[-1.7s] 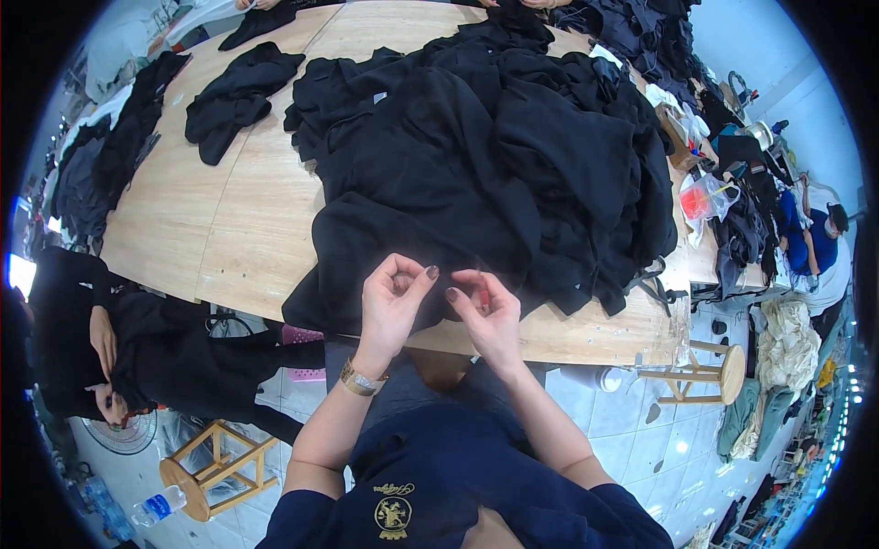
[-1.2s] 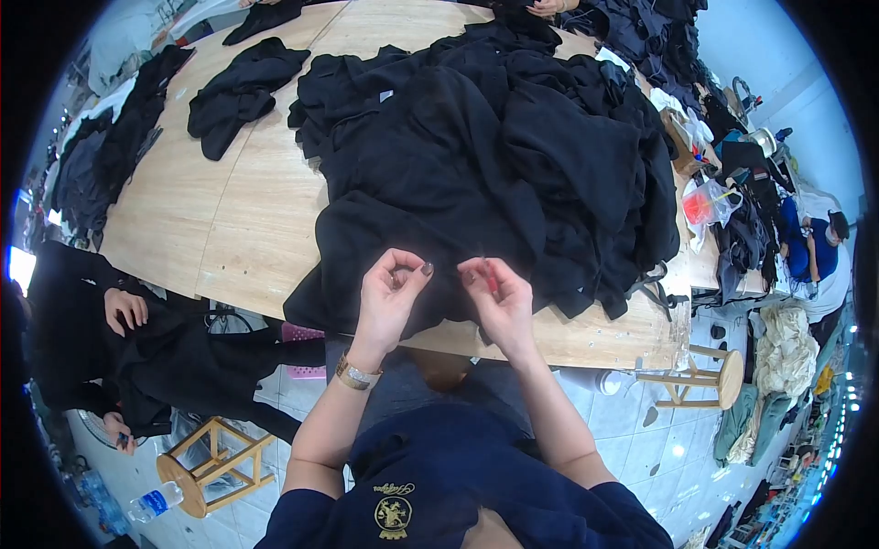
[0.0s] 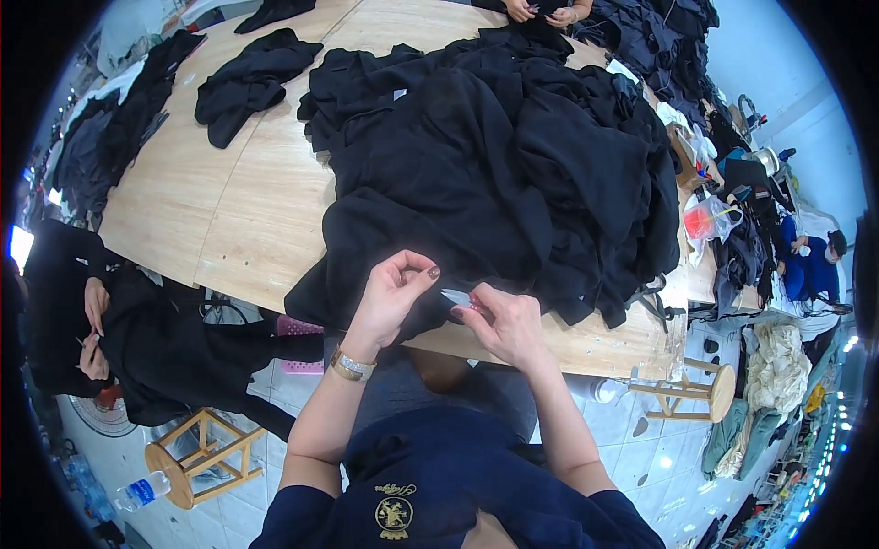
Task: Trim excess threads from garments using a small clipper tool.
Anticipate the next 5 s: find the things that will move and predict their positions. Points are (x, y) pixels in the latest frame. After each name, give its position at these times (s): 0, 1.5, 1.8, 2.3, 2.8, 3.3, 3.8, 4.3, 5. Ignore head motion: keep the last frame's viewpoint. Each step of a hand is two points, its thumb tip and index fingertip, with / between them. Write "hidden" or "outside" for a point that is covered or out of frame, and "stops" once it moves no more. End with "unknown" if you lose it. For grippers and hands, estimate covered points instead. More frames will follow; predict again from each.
red-handled thread snips: (464, 299) (466, 303) (481, 315) (469, 305) (506, 281) (514, 279) (479, 323) (629, 183) (459, 301)
black garment with grey logo patch: (409, 255) (411, 255) (409, 255) (411, 254) (410, 259) (408, 275) (407, 292) (419, 210) (414, 233)
left hand: (436, 271)/(435, 268) (437, 273)/(425, 260) (433, 269)/(419, 256) (436, 271)/(418, 251) (455, 294)/(441, 270) (406, 294)/(406, 284) (340, 269)/(326, 277) (303, 107)/(301, 99) (430, 326)/(441, 325)
right hand: (456, 310)/(480, 310) (458, 303)/(460, 287) (462, 318)/(463, 305) (458, 314)/(477, 310) (487, 289)/(504, 295) (489, 289)/(505, 285) (464, 342)/(486, 333) (584, 186)/(603, 195) (442, 314)/(455, 302)

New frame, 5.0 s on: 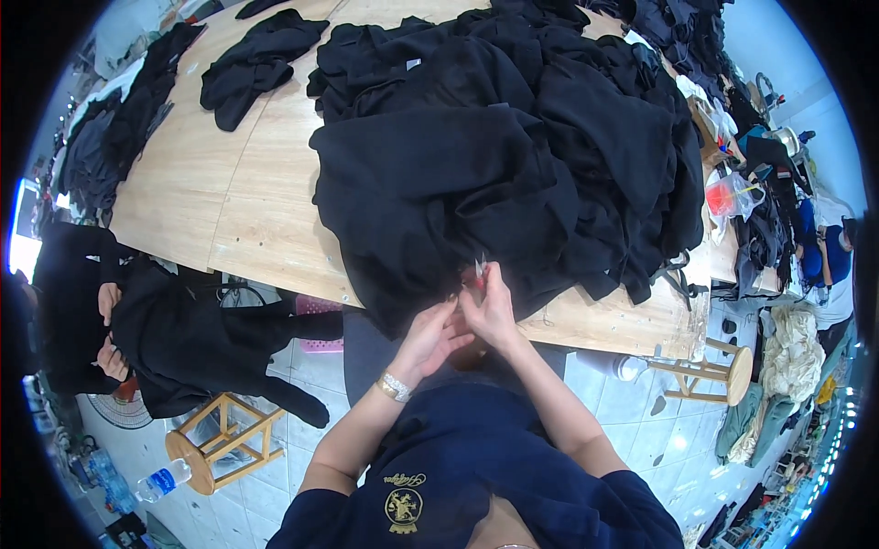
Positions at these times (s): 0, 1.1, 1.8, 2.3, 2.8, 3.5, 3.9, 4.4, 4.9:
red-handled thread snips: (481, 274) (470, 301) (435, 301) (433, 307) (431, 310) (457, 290) (459, 286) (473, 274) (457, 285)
black garment with grey logo patch: (433, 206) (416, 214) stops
left hand: (451, 301)/(463, 300) (396, 305)/(409, 285) (380, 300)/(390, 288) (383, 300)/(390, 291) (378, 295)/(390, 286) (386, 300)/(394, 291) (399, 305)/(399, 294) (386, 290)/(395, 290) (404, 302)/(402, 293)
right hand: (463, 288)/(477, 276) (434, 309)/(458, 301) (429, 316)/(449, 308) (430, 319)/(450, 314) (429, 319)/(448, 314) (428, 304)/(431, 301) (430, 301)/(426, 295) (450, 297)/(445, 295) (438, 300)/(433, 299)

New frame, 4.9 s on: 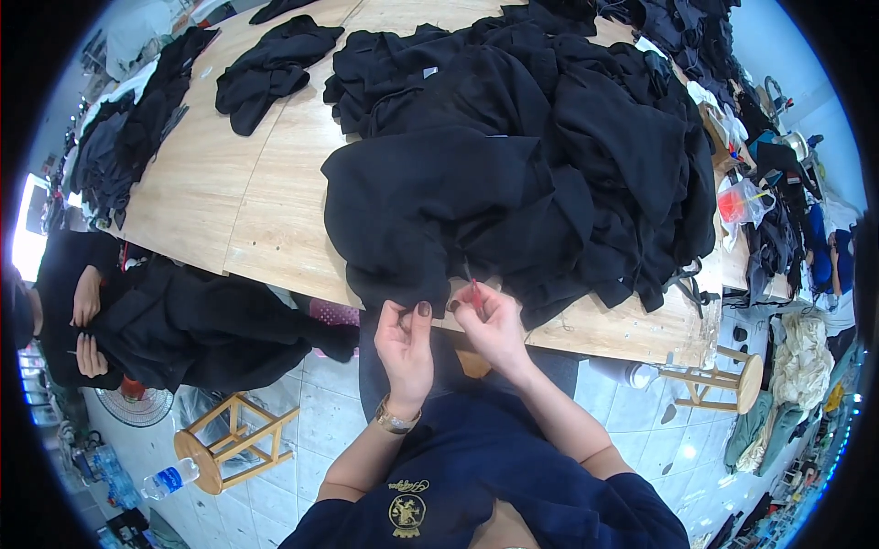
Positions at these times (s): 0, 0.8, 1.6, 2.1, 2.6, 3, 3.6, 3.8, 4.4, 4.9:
red-handled thread snips: (475, 291) (451, 306) (456, 307) (461, 292) (456, 310) (451, 310) (489, 281) (494, 271) (505, 257) (506, 256)
black garment with grey logo patch: (434, 218) (432, 215) (433, 216) (433, 217) (432, 217) (433, 216) (433, 217) (434, 218) (426, 237) (428, 238)
left hand: (423, 307)/(421, 298) (395, 295)/(406, 288) (394, 300)/(405, 288) (412, 303)/(412, 291) (399, 299)/(401, 288) (403, 301)/(407, 291) (422, 303)/(392, 277) (411, 291)/(404, 266) (436, 302)/(425, 295) (434, 305)/(431, 278)
right hand: (456, 306)/(451, 304) (448, 315)/(463, 307) (445, 316)/(448, 311) (445, 302)/(452, 305) (450, 321)/(466, 312) (447, 323)/(462, 313) (454, 299)/(465, 287) (460, 293)/(476, 287) (467, 280)/(487, 276) (470, 281)/(491, 276)

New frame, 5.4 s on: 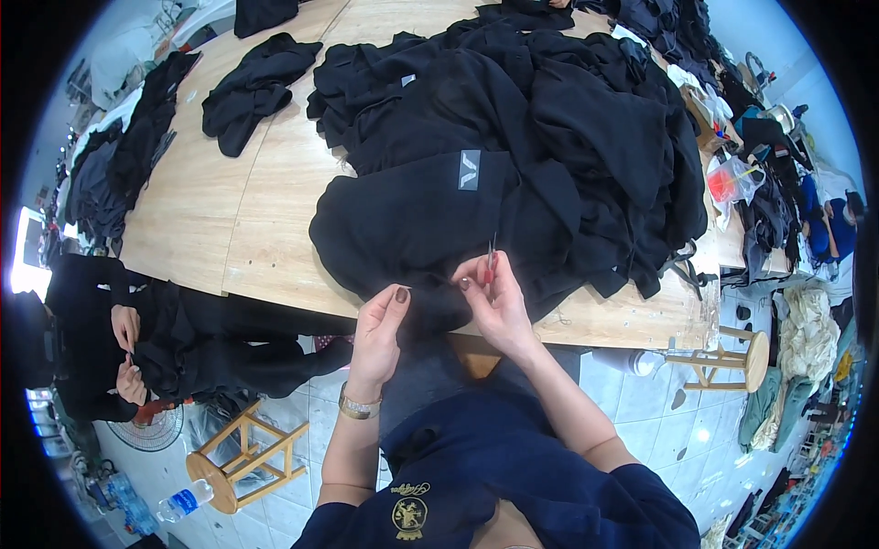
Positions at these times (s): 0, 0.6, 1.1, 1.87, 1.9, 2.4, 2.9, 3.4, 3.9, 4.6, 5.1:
red-handled thread snips: (490, 266) (521, 279) (450, 303) (460, 292) (460, 292) (459, 301) (478, 285) (463, 303) (472, 286) (453, 300) (467, 274)
left hand: (403, 294)/(421, 298) (394, 285)/(407, 287) (388, 282)/(399, 280) (393, 286)/(403, 283) (392, 286)/(402, 283) (409, 292)/(418, 286) (392, 284)/(400, 278) (398, 287)/(404, 274) (393, 285)/(400, 269) (391, 285)/(400, 268) (412, 294)/(404, 265)
right hand: (461, 282)/(477, 280) (469, 308)/(500, 297) (447, 317)/(470, 308) (451, 307)/(474, 305) (451, 307)/(474, 305) (433, 303)/(434, 281) (469, 296)/(480, 298) (453, 319)/(473, 307) (460, 297)/(481, 298) (444, 316)/(471, 307) (441, 289)/(458, 276)

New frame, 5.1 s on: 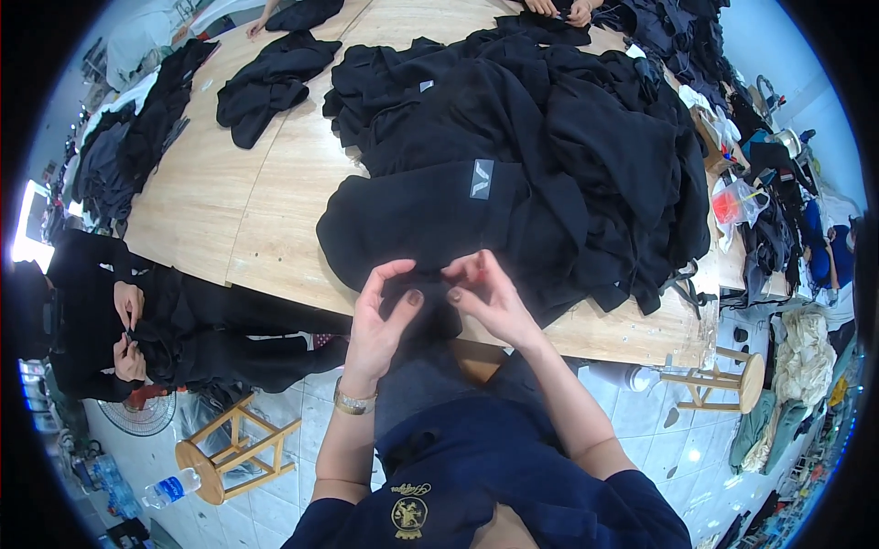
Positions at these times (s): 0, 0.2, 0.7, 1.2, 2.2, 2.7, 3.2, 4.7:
red-handled thread snips: (474, 279) (487, 254) (524, 244) (529, 250) (447, 304) (494, 331) (542, 280) (544, 275)
black garment with grey logo patch: (426, 240) (426, 240) (433, 246) (430, 245) (425, 256) (375, 290) (417, 313) (275, 116)
black garment with grey logo patch: hidden hidden hidden hidden hidden (449, 171) (449, 171) (471, 201)
left hand: (418, 295)/(412, 265) (391, 289)/(379, 257) (365, 297)/(377, 282) (407, 323)/(386, 271) (326, 278)/(317, 271) (247, 265)/(253, 275) (316, 237)/(311, 224) (354, 106)/(355, 99)
right hand: (448, 291)/(465, 280) (451, 272)/(481, 267) (484, 253)/(508, 256) (486, 261)/(513, 264) (437, 338)/(456, 307) (482, 386)/(489, 359) (536, 293)/(539, 284) (533, 288)/(548, 281)

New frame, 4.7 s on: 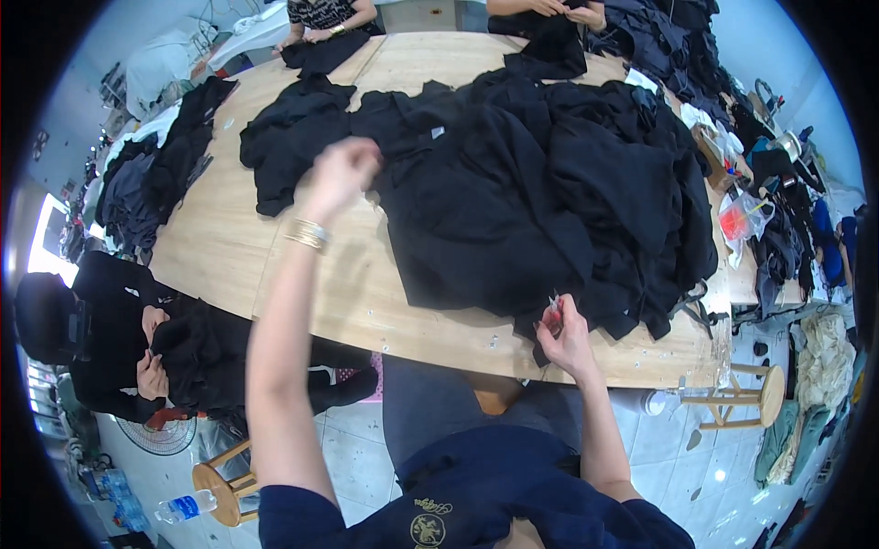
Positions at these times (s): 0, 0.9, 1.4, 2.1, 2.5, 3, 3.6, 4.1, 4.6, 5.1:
red-handled thread snips: (554, 312) (495, 310) (557, 346) (528, 306) (486, 293) (481, 324) (483, 319) (400, 245) (379, 231) (375, 231)
black garment with grey logo patch: (299, 162) (299, 162) (299, 162) (299, 162) (299, 162) (294, 168) (285, 174) (285, 217) stops
black garment with grey logo patch: (481, 247) (460, 278) (418, 316) (410, 312) (411, 313) (420, 316) (419, 315) (403, 323) stops
left hand: (371, 158)/(371, 151) (450, 355)/(450, 345) (331, 277)/(387, 251) (446, 337)/(459, 335) (442, 371)/(434, 376) (309, 198)/(301, 181) (317, 172)/(325, 181) (333, 217)/(342, 219) (351, 227)/(356, 227) (352, 231)/(357, 228)
right hand: (544, 323)/(557, 316) (469, 327)/(489, 311) (491, 401)/(523, 362) (516, 328)/(535, 313) (463, 304)/(480, 289) (473, 325)/(483, 314) (469, 328)/(483, 311) (395, 254)/(418, 255) (373, 244)/(397, 246) (369, 242)/(393, 246)

